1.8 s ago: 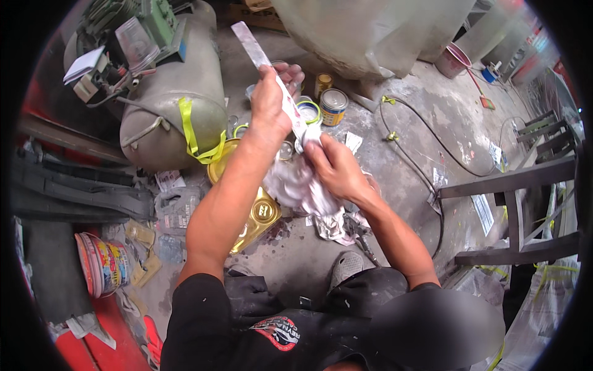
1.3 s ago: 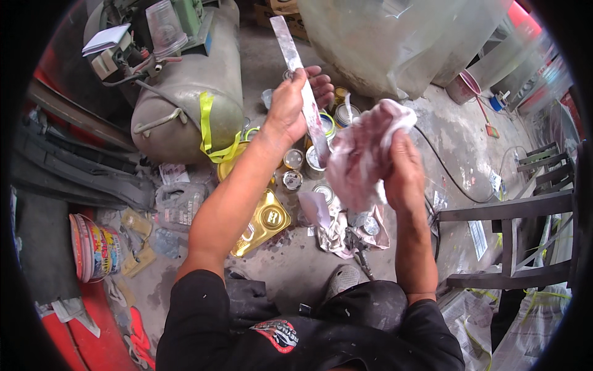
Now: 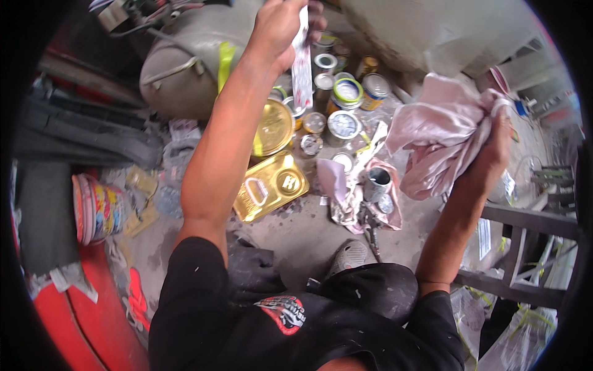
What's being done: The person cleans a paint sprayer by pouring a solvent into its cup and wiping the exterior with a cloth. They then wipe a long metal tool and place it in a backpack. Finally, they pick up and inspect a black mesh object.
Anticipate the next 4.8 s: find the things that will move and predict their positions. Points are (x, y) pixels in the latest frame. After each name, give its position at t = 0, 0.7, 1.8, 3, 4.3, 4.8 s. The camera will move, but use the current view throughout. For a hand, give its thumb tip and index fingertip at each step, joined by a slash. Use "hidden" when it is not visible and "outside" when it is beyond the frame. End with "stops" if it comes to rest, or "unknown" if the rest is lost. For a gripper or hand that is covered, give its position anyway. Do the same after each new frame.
paint-stained flat metal stick: (300, 32) outside hidden (556, 82) (567, 110) (560, 106)
stained white cloth rag: (440, 134) (322, 98) (322, 98) hidden hidden hidden
left hand: outside/(306, 1) outside unknown
right hand: (505, 108)/(488, 90) (378, 153)/(378, 142) (544, 287)/(521, 282) (559, 133)/(554, 136) unknown

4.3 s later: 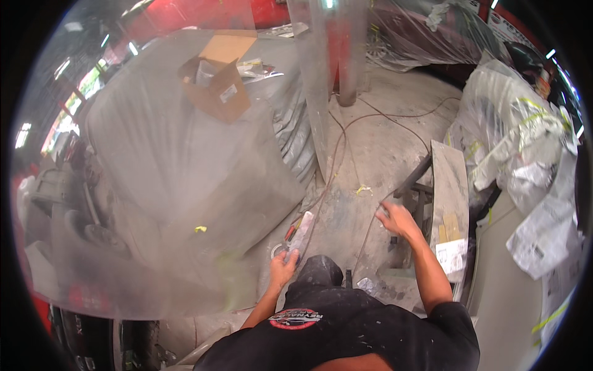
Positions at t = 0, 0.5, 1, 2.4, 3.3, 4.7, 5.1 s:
paint-stained flat metal stick: (297, 245) (302, 175) (296, 164) (384, 154) (406, 154) (410, 152) (410, 152)
yellow utility knife: hidden (253, 64) (253, 64) (350, 137) hidden (383, 152) hidden
left hand: (296, 252)/(293, 256) (301, 184)/(298, 188) (304, 170)/(305, 176) (390, 147)/(384, 151) (411, 148)/(407, 149) (415, 145)/(409, 148) (416, 145)/(410, 148)
right hand: (378, 215)/(383, 204) (293, 97)/(293, 95) (269, 56)/(269, 56) (360, 121)/(353, 128) (389, 141)/(395, 148) (386, 142)/(391, 151) (382, 146)/(384, 154)

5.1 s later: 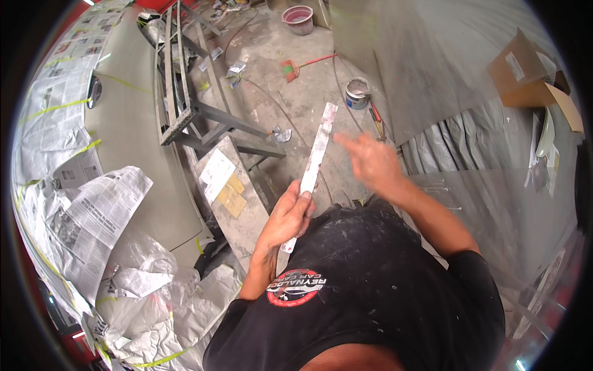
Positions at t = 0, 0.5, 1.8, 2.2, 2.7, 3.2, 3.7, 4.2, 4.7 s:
right hand: (353, 159)/(338, 142) (358, 150)/(344, 131) (361, 153)/(344, 135) (360, 153)/(345, 136) (341, 157)/(333, 135) (332, 153)/(326, 130) (332, 149)/(323, 127) (332, 145)/(323, 124) (336, 137)/(331, 118)

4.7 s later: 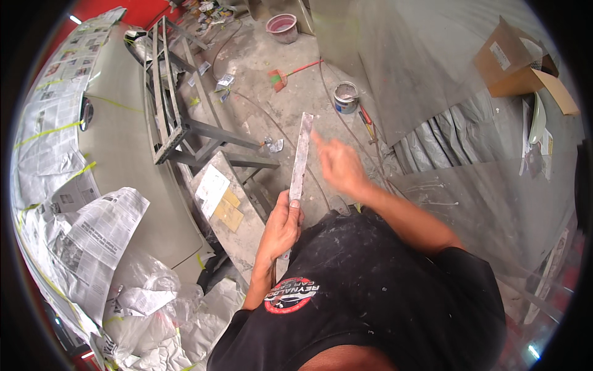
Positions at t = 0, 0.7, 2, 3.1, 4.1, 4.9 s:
paint-stained flat metal stick: (296, 190) (297, 191) (216, 72) outside outside (150, 12)
yellow utility knife: hidden hidden (250, 22) outside hidden (147, 16)
left hand: (298, 200)/(303, 198) (297, 202)/(301, 206) (222, 78)/(227, 83) outside/(193, 3) (172, 1)/(172, 4) (149, 14)/(150, 16)
right hand: (325, 146)/(319, 127) (339, 162)/(320, 145) (256, 25)/(247, 20) outside/(194, 3) outside (154, 5)/(157, 5)

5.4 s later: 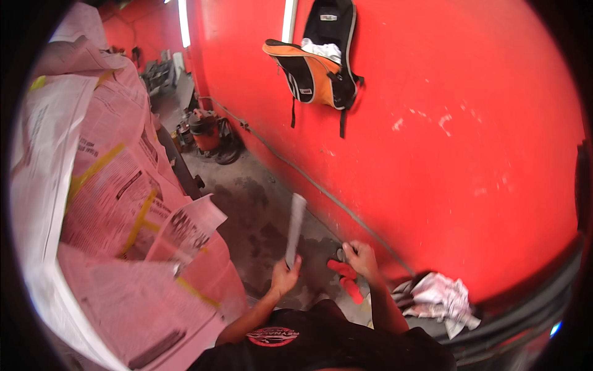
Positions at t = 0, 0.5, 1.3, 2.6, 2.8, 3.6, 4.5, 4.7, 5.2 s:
paint-stained flat metal stick: (293, 241) (219, 129) (272, 61) (298, 33) (303, 25) (255, 38) (300, 71) (277, 58) (295, 45)
yellow utility knife: (234, 242) (222, 128) (277, 70) (301, 44) (306, 31) (258, 45) (289, 84) (278, 69) (296, 53)
black and orange backpack: (320, 65) (320, 65) (334, 55) (327, 49) (327, 48) (317, 48) (317, 48) (320, 49) (324, 51)
left hand: (297, 258)/(299, 262) (231, 121)/(240, 123) (284, 67)/(283, 67) (310, 45)/(310, 41) (310, 34)/(311, 38) (271, 44)/(273, 46) (294, 86)/(291, 87) (294, 70)/(289, 72) (301, 57)/(300, 57)
right hand: (344, 246)/(347, 251) (274, 135)/(275, 131) (311, 59)/(313, 56) (306, 34)/(306, 27) (320, 7)/(321, 1) (356, 41)/(365, 41) (316, 55)/(316, 50) (308, 66)/(308, 60) (303, 72)/(310, 74)

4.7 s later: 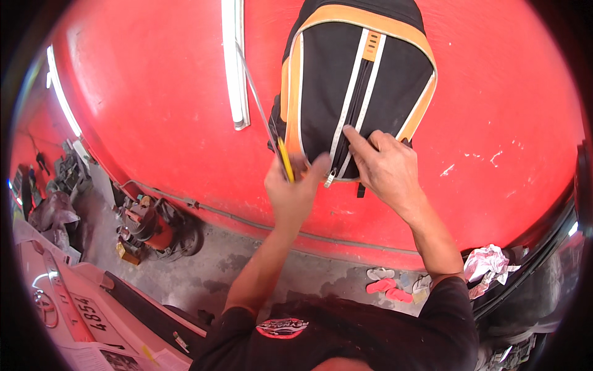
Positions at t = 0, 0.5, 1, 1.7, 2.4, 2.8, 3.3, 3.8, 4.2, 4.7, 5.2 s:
paint-stained flat metal stick: (270, 134) (296, 91) (328, 134) (277, 198) (309, 194) (314, 155) (310, 153) (402, 213) (445, 244) (489, 328) outside
yellow utility knife: (286, 161) (304, 108) (333, 169) (294, 213) (311, 192) (321, 179) (319, 179) (328, 27) (439, 254) (484, 331) outside
black smartphone in orange case: hidden (337, 135) (399, 159) (354, 189) (413, 114) (358, 100) (348, 98) hidden hidden hidden hidden
left hand: (329, 157)/(314, 159) (325, 118)/(316, 116) (347, 170)/(349, 158) (311, 208)/(332, 204) (336, 188)/(326, 181) (335, 178)/(336, 182) (333, 178)/(339, 186) (358, 63)/(356, 65) (437, 260)/(430, 261) (484, 331)/(479, 333) outside
right hand: (365, 143)/(362, 131) (345, 153)/(358, 152) (445, 138)/(430, 134) (389, 183)/(338, 171) (417, 121)/(419, 126) (350, 118)/(368, 126) (343, 113)/(352, 113) (428, 202)/(423, 193) (430, 291)/(421, 288) (483, 333)/(478, 328) outside

